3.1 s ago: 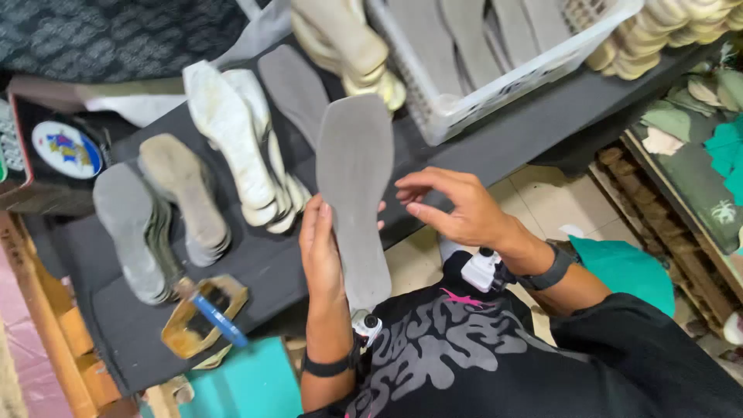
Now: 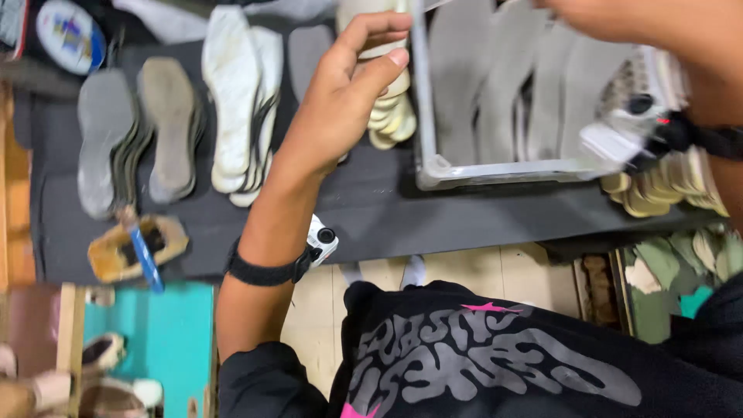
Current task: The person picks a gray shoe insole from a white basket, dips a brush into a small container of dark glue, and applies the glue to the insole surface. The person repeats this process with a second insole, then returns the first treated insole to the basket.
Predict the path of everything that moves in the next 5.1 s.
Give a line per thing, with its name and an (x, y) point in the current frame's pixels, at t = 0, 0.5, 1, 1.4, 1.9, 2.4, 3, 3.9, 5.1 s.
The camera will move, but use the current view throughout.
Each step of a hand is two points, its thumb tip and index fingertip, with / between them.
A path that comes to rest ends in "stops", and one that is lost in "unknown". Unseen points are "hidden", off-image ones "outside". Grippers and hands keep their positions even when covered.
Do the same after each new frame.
gray shoe insole: (306, 67) (306, 67) (306, 67) (306, 67) (320, 91) (297, 93) (11, 249) (5, 287) outside
blue-handled glue brush: (142, 250) (142, 250) (142, 250) (142, 250) (142, 250) (142, 250) (142, 250) (130, 218) (118, 231)
left hand: (397, 60)/(402, 24) (85, 320)/(102, 287) (27, 307)/(40, 292) (25, 285)/(41, 269) (12, 287)/(32, 271) (15, 279)/(33, 264) (8, 253)/(19, 222) outside/(16, 258) outside/(20, 261)

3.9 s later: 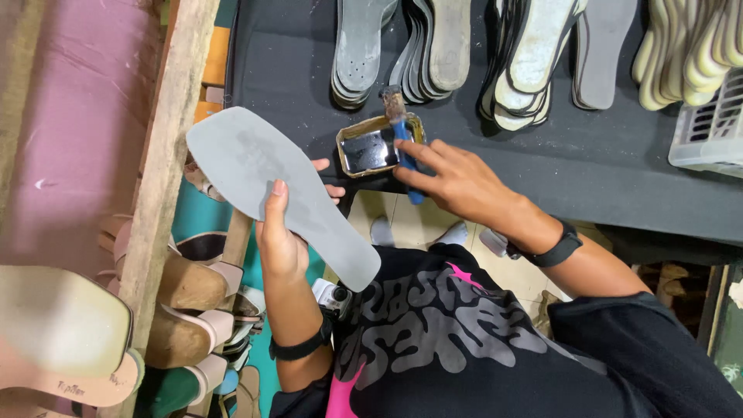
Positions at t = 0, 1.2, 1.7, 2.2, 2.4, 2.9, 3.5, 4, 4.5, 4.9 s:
gray shoe insole: (288, 192) (282, 197) (290, 192) (298, 193) (301, 193) (316, 194) (382, 180) (384, 184) stops
blue-handled glue brush: (403, 144) (420, 163) (419, 166) (429, 168) (427, 172) (467, 161) (467, 146) (434, 209) (459, 174) (498, 170)
left hand: (275, 181)/(305, 159) (238, 195)/(303, 163) (244, 190)/(312, 160) (229, 190)/(302, 148) (236, 187)/(312, 152) (254, 182)/(332, 151) (336, 158)/(410, 141) (340, 151)/(410, 138) (313, 177)/(407, 152) (296, 183)/(400, 151)
right hand: (430, 183)/(399, 169) (416, 179)/(410, 164) (420, 183)/(416, 171) (429, 181)/(425, 169) (428, 184)/(424, 172) (463, 173)/(464, 164) (468, 169)/(489, 152) (448, 228)/(449, 224) (469, 205)/(474, 201) (483, 203)/(494, 197)

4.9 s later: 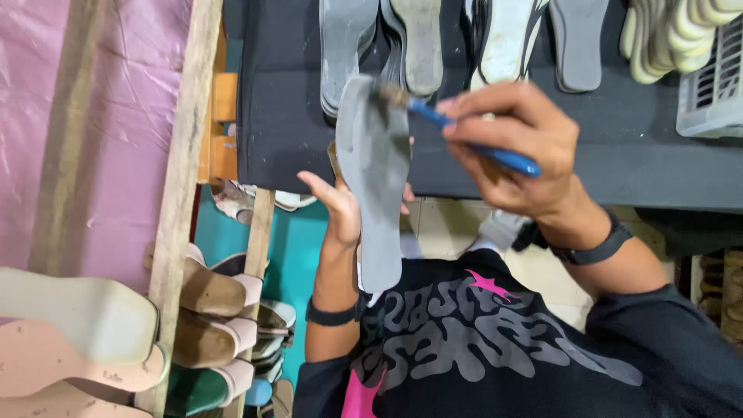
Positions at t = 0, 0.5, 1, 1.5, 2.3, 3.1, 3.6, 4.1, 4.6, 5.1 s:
gray shoe insole: (375, 176) (369, 153) (369, 150) (347, 131) (341, 117) (358, 102) (352, 99) (343, 107) (358, 102) (372, 101)
blue-handled glue brush: (455, 128) (449, 146) (430, 143) (432, 157) (386, 163) (389, 223) (378, 231) (428, 222) (410, 203) (432, 205)
left hand: (294, 176)/(385, 140) (278, 164)/(372, 118) (272, 158)/(383, 124) (242, 136)/(362, 87) (269, 87)/(363, 84) (299, 52)/(382, 49) (303, 40)/(391, 43) (279, 49)/(379, 44) (288, 51)/(392, 40) (302, 39)/(408, 42)
right hand: (439, 153)/(442, 142) (440, 162)/(441, 156) (422, 163)/(419, 153) (428, 178)/(422, 166) (393, 186)/(384, 180) (388, 242)/(384, 232) (381, 252)/(374, 242) (427, 233)/(420, 229) (415, 227)/(408, 216) (434, 222)/(429, 216)

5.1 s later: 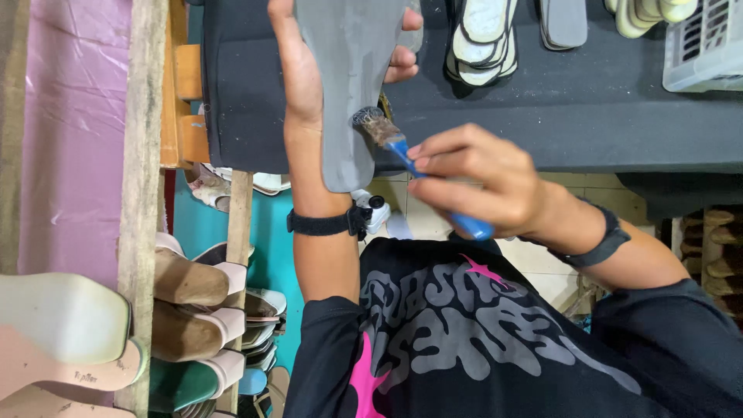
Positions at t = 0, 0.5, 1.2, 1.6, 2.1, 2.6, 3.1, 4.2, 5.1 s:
gray shoe insole: (351, 60) (346, 44) (362, 44) (361, 40) (369, 55) (369, 56) (364, 72) (372, 84) (397, 53)
blue-handled glue brush: (420, 172) (429, 214) (417, 182) (416, 179) (449, 112) (426, 160) (419, 145) (454, 142) (495, 94)
left hand: outside outside outside outside (296, 5)/(409, 13) (304, 12)/(407, 27) (309, 28)/(402, 41) (325, 35)/(402, 52) (341, 25)/(389, 11)
right hand: (423, 190)/(417, 183) (430, 226)/(427, 217) (426, 206)/(419, 196) (409, 192)/(412, 183) (432, 126)/(442, 115) (429, 177)/(424, 168) (426, 160)/(420, 143) (454, 163)/(450, 150) (488, 113)/(491, 106)

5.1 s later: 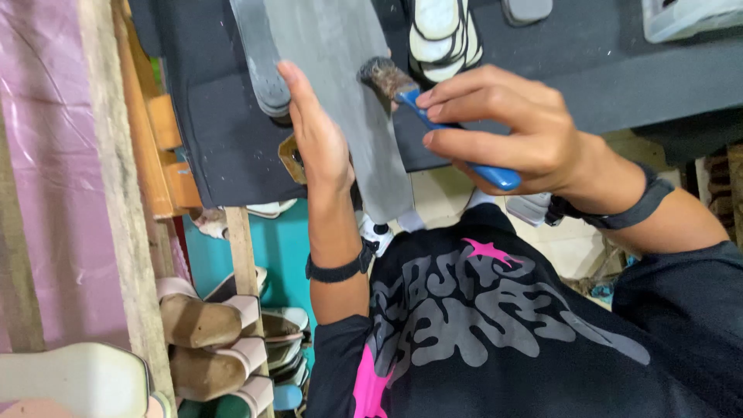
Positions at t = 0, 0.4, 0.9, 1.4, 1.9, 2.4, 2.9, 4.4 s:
gray shoe insole: (348, 81) (353, 84) (411, 94) (470, 102) (538, 132) (563, 128) (567, 124) (538, 134)
blue-handled glue brush: (438, 122) (442, 156) (579, 67) (613, 129) (736, 122) outside (725, 178) outside
left hand: (283, 73)/(331, 40) (271, 40)/(355, 36) (348, 65)/(397, 60) (437, 75)/(476, 72) (502, 89)/(552, 63) (517, 100)/(574, 54) (532, 92)/(576, 58) (497, 100)/(544, 73)
right hand: (438, 139)/(434, 137) (443, 178)/(441, 168) (557, 89)/(564, 78) (604, 151)/(609, 140) (706, 150)/(732, 138) (714, 163)/(742, 159) (712, 190)/(728, 183) (725, 98)/outside

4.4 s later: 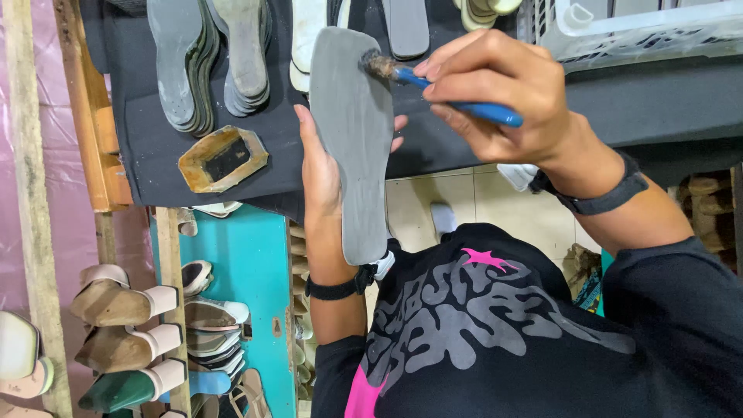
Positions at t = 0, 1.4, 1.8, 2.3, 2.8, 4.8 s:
gray shoe insole: (355, 139) (338, 160) (261, 183) (175, 225) (152, 201) hidden
blue-handled glue brush: (441, 89) (396, 146) (352, 209) (223, 118) (221, 133) (217, 145)
left hand: (294, 108)/(364, 85) (286, 131)/(343, 117) (196, 174)/(248, 137) (108, 228)/(149, 184) (91, 192)/(145, 156) unknown
right hand: (426, 109)/(433, 103) (396, 157)/(388, 154) (345, 214)/(337, 210) (208, 133)/(194, 126) (221, 167)/(195, 156) unknown

